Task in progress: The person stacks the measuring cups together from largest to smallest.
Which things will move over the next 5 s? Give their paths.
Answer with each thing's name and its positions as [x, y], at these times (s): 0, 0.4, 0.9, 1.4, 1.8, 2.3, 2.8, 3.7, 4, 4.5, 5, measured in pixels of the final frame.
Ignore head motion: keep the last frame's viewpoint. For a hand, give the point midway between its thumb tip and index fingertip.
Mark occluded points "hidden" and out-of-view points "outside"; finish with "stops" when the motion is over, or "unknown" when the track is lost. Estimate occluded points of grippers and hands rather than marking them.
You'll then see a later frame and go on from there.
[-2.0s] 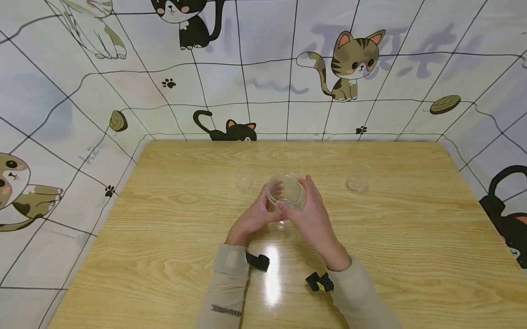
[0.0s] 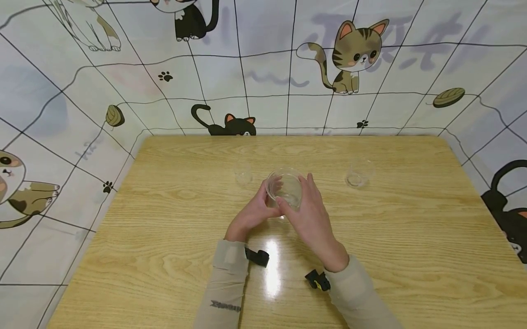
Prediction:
right hand: [292, 187] [292, 187] [290, 188] [290, 188] [298, 181] [308, 176] [325, 170] [328, 170] [329, 171] [329, 172] [322, 178]

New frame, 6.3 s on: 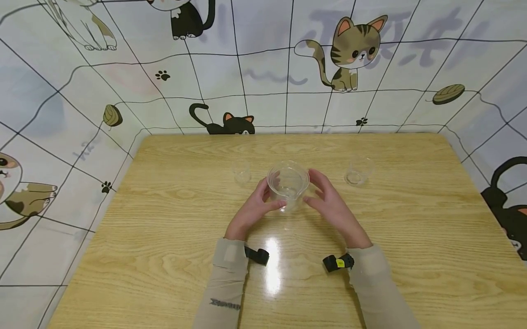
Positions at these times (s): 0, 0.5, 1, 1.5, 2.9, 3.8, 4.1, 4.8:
right hand: [311, 182] [323, 176] [344, 165] [369, 159] [379, 166] [373, 166] stops

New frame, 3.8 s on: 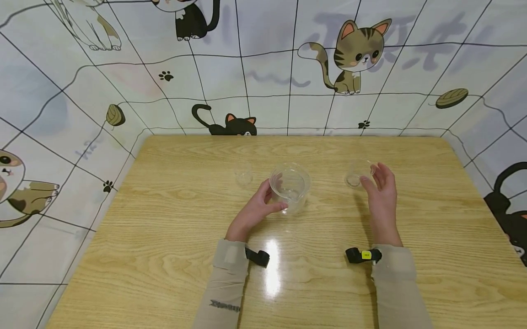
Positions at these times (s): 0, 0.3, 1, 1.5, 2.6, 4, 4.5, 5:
right hand: [375, 169] [372, 169] [372, 171] [372, 171] [378, 169] [362, 169] stops

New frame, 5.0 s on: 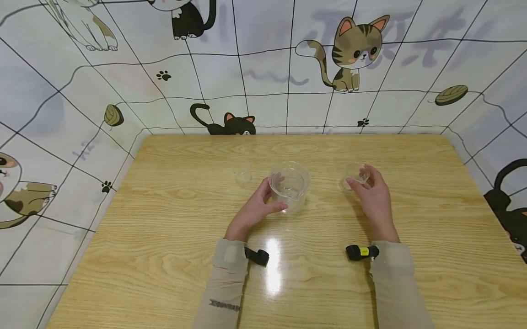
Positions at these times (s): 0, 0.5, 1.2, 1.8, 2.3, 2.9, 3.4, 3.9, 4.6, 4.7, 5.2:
smaller clear measuring cup: [354, 177] [354, 178] [355, 178] [353, 176] [355, 172] [356, 170] [354, 168] [349, 166] [339, 167] [338, 167] [330, 166]
right hand: [362, 170] [362, 171] [363, 170] [359, 167] [363, 166] [362, 163] [359, 162] [353, 162] [343, 163] [342, 163] [334, 164]

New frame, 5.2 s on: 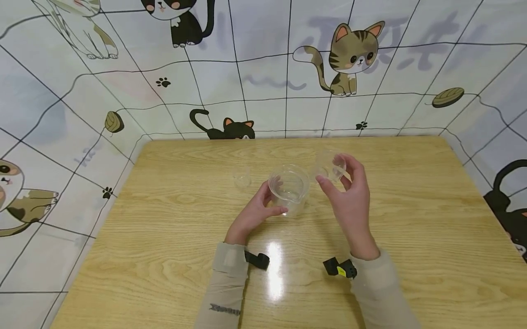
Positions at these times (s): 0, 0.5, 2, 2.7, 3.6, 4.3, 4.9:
smaller clear measuring cup: [328, 169] [314, 173] [297, 181] [295, 182] [294, 182] stops
right hand: [332, 166] [318, 172] [303, 178] [299, 181] [298, 183] stops

